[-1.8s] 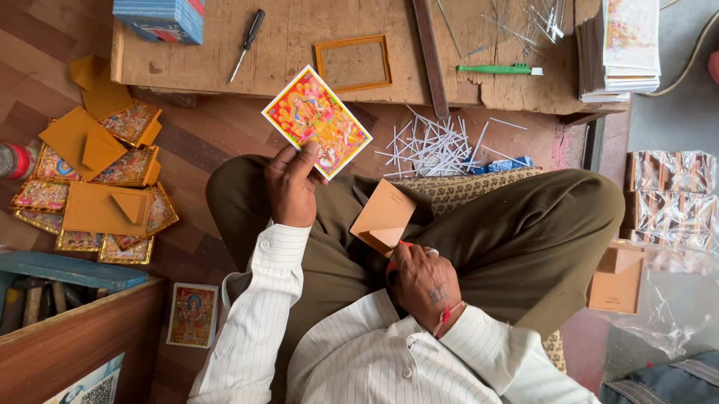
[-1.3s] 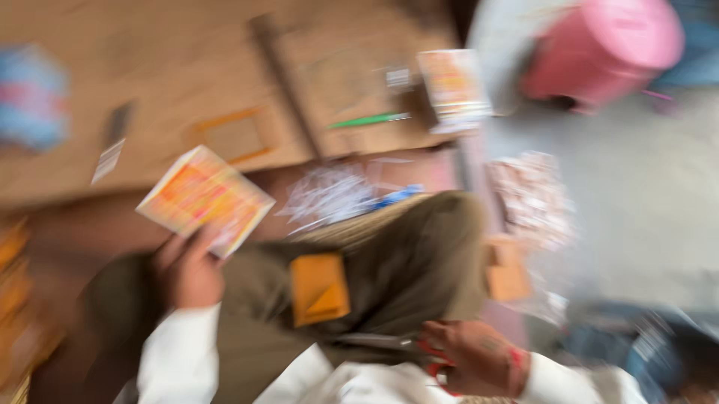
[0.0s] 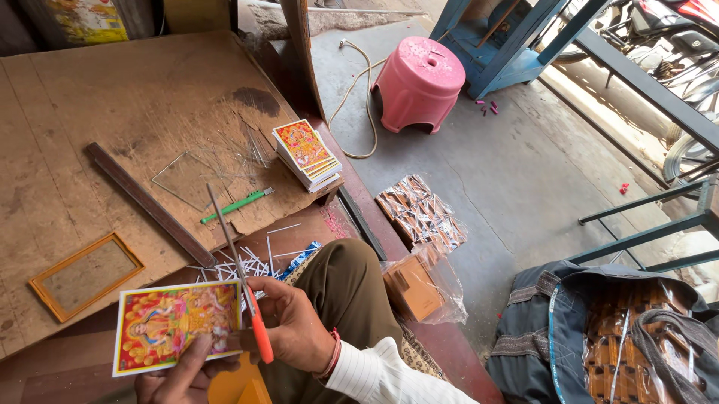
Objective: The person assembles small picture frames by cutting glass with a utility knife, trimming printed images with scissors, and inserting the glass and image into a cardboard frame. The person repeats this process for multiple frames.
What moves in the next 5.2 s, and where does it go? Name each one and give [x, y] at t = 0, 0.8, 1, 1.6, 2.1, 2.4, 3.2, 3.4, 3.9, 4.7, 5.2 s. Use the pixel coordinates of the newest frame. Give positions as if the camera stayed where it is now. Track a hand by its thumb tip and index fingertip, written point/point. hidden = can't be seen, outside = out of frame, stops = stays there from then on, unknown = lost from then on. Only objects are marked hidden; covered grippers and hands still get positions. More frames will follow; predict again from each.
colourful printed deity picture: [179, 327] [182, 283] [188, 279] [204, 271] [208, 271] [210, 270] [231, 271] [236, 270] [237, 271] [251, 294] [232, 282]
orange-handled scissors: [247, 288] [279, 330] [283, 326] [290, 311] [295, 309] [294, 308] [299, 300] [301, 295] [303, 295] [308, 259] [297, 272]
left hand: [200, 340]/[194, 307] [209, 286]/[200, 270] [215, 284]/[204, 267] [230, 277]/[213, 260] [233, 276]/[218, 260] [235, 275]/[220, 259] [252, 280]/[239, 261] [261, 280]/[250, 262] [262, 280]/[252, 262] [250, 326]/[257, 312] [236, 301]/[247, 292]
right hand: [237, 337]/[236, 291] [302, 382]/[267, 344] [303, 373]/[272, 336] [298, 360]/[282, 326] [299, 360]/[286, 324] [297, 361]/[286, 324] [297, 353]/[288, 317] [297, 349]/[289, 314] [295, 348]/[292, 315] [286, 305]/[288, 272] [277, 317]/[278, 285]

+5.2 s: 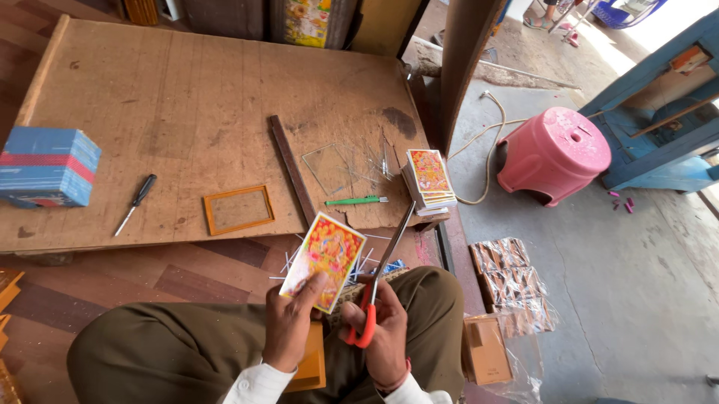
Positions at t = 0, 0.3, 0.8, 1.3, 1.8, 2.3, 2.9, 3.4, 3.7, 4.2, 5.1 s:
colourful printed deity picture: [324, 261] [319, 236] [325, 235] [327, 235] [332, 235] [333, 236] [350, 246] [354, 246] [356, 246] [364, 252] [336, 303]
orange-handled scissors: [376, 278] [355, 318] [354, 319] [356, 317] [357, 318] [358, 317] [370, 305] [373, 305] [373, 304] [379, 302] [415, 270]
left hand: [321, 278]/[330, 276] [317, 253]/[322, 248] [328, 252]/[336, 247] [331, 254]/[339, 248] [333, 254]/[340, 246] [335, 253]/[342, 245] [351, 265]/[359, 260] [354, 265]/[358, 256] [355, 264]/[359, 257] [363, 271]/[369, 266] [329, 316]/[337, 305]
right hand: [346, 309]/[355, 283] [352, 367]/[336, 325] [342, 369]/[336, 331] [341, 365]/[339, 329] [338, 363]/[341, 329] [335, 362]/[341, 329] [352, 350]/[352, 316] [349, 344]/[353, 316] [348, 344]/[353, 316] [359, 339]/[360, 307] [382, 294]/[395, 270]

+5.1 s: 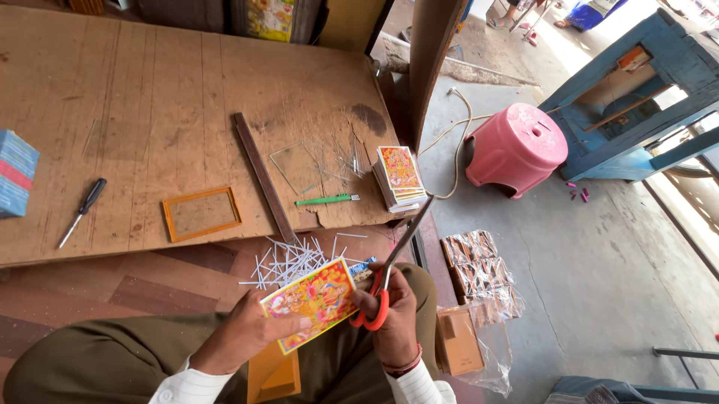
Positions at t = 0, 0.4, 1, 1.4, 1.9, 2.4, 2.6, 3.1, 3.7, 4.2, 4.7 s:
colourful printed deity picture: [311, 305] [293, 276] [281, 239] [287, 244] [291, 244] [296, 244] [297, 243] [310, 252] [307, 251] [341, 247] [304, 224]
orange-handled scissors: [389, 267] [369, 269] [334, 319] [333, 313] [336, 310] [337, 311] [338, 310] [348, 302] [359, 298] [382, 266] [334, 315]
left hand: [304, 319]/[312, 307] [297, 289]/[307, 277] [300, 251]/[300, 240] [306, 252]/[303, 237] [311, 253]/[308, 239] [314, 255]/[311, 240] [315, 254]/[311, 241] [327, 263]/[323, 247] [327, 266]/[323, 248] [327, 275]/[333, 272] [306, 248]/[316, 246]
right hand: [357, 293]/[369, 268] [333, 294]/[345, 269] [328, 371]/[315, 325] [321, 362]/[318, 324] [320, 357]/[320, 322] [316, 357]/[321, 323] [315, 355]/[321, 322] [324, 348]/[330, 315] [337, 332]/[341, 304] [352, 287]/[360, 266] [329, 363]/[317, 324]

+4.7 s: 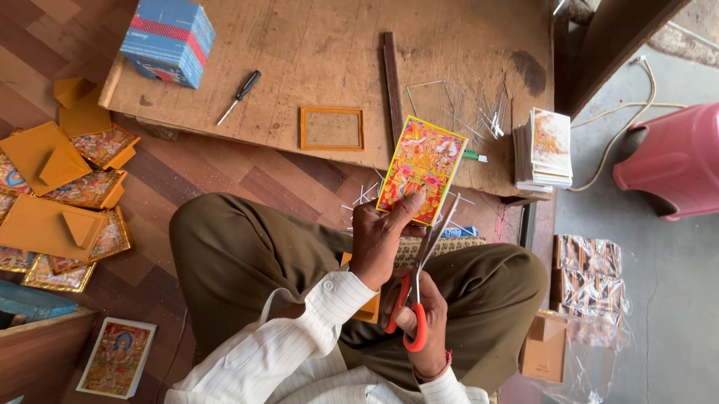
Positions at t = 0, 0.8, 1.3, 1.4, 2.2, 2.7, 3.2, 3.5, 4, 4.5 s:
colourful printed deity picture: [421, 171] [426, 174] [428, 177] [429, 178] [446, 196] [448, 204] [445, 215] [387, 200] [379, 203] [401, 249]
orange-handled scissors: [419, 270] [422, 266] [423, 264] [422, 266] [440, 262] [442, 264] [446, 268] [410, 299] [355, 309] [378, 313]
left hand: [416, 196]/[425, 197] [421, 199]/[430, 202] [423, 201]/[432, 207] [423, 201]/[433, 207] [438, 221]/[445, 227] [437, 229]/[444, 233] [433, 237]/[439, 242] [383, 222]/[388, 215] [365, 220]/[357, 184] [383, 228]/[392, 220]
right hand: [403, 313]/[397, 272] [393, 300]/[401, 270] [386, 297]/[402, 272] [386, 298]/[401, 272] [405, 289]/[418, 264] [408, 291]/[418, 262] [410, 286]/[421, 264] [391, 323]/[421, 291] [383, 331]/[383, 312] [424, 299]/[438, 261]

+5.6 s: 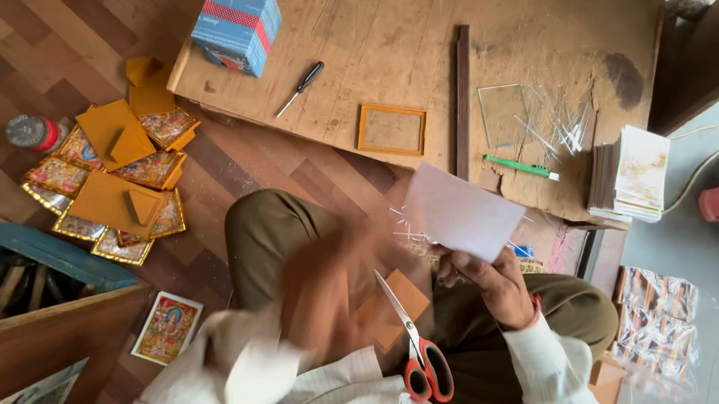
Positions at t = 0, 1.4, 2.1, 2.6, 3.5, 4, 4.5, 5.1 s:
colourful printed deity picture: [464, 213] [398, 131] [392, 136] [400, 144] [392, 140] stops
orange-handled scissors: [413, 336] [413, 336] [413, 336] [413, 336] [413, 336] [380, 300] [391, 306] [410, 315]
orange frame backing with stand: [391, 310] [391, 310] [391, 310] [391, 310] [391, 310] [368, 290] [373, 216] [444, 171]
small orange rectangular frame: [392, 129] [400, 134] [392, 140] [400, 147] [392, 142] stops
left hand: [425, 274]/[406, 218] [370, 134]/[370, 129] [360, 136]/[363, 129] [365, 137]/[371, 130] [356, 139]/[355, 135] [341, 341]/[357, 309] [361, 244]/[355, 227] [385, 143]/[387, 148]
right hand: [468, 254]/[448, 252] [423, 148]/[440, 134] [426, 151]/[436, 136] [494, 143]/[508, 133] [467, 319]/[486, 299] [374, 315]/[386, 298] [380, 297]/[400, 270] [472, 202]/[465, 193]

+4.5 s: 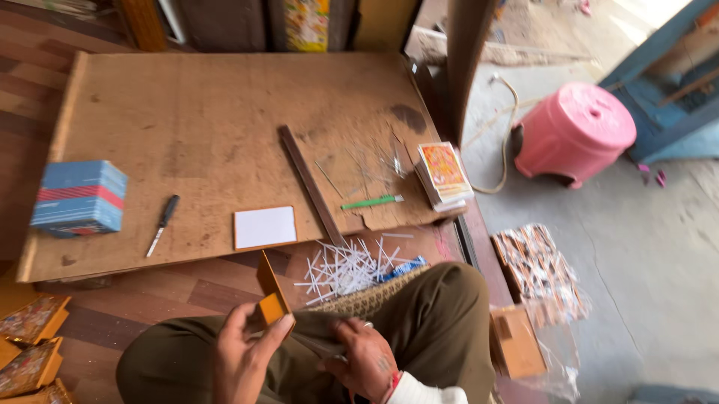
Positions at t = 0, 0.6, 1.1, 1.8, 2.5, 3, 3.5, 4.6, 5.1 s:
colourful printed deity picture: [265, 227] [265, 227] [282, 223] hidden hidden hidden hidden hidden hidden
orange frame backing with stand: [272, 292] [320, 227] [294, 213] [285, 220] [290, 230] [322, 308] [330, 331] [322, 336] outside
small orange rectangular frame: [265, 228] [265, 228] [283, 224] [290, 223] [293, 229] [326, 307] [333, 331] [323, 339] outside
left hand: [284, 324]/[276, 313] [265, 229]/[270, 232] [261, 219]/[257, 214] [260, 226]/[258, 219] [267, 236]/[267, 218] [317, 309]/[312, 294] [317, 331]/[317, 319] [311, 343]/[308, 332] [345, 372]/[345, 370]
right hand: [327, 364]/[332, 328] [361, 240]/[354, 236] [331, 210]/[330, 209] [327, 220]/[325, 213] [337, 230]/[327, 224] [375, 309]/[367, 304] [384, 346]/[373, 335] [374, 358]/[364, 343] [379, 401]/[361, 390]

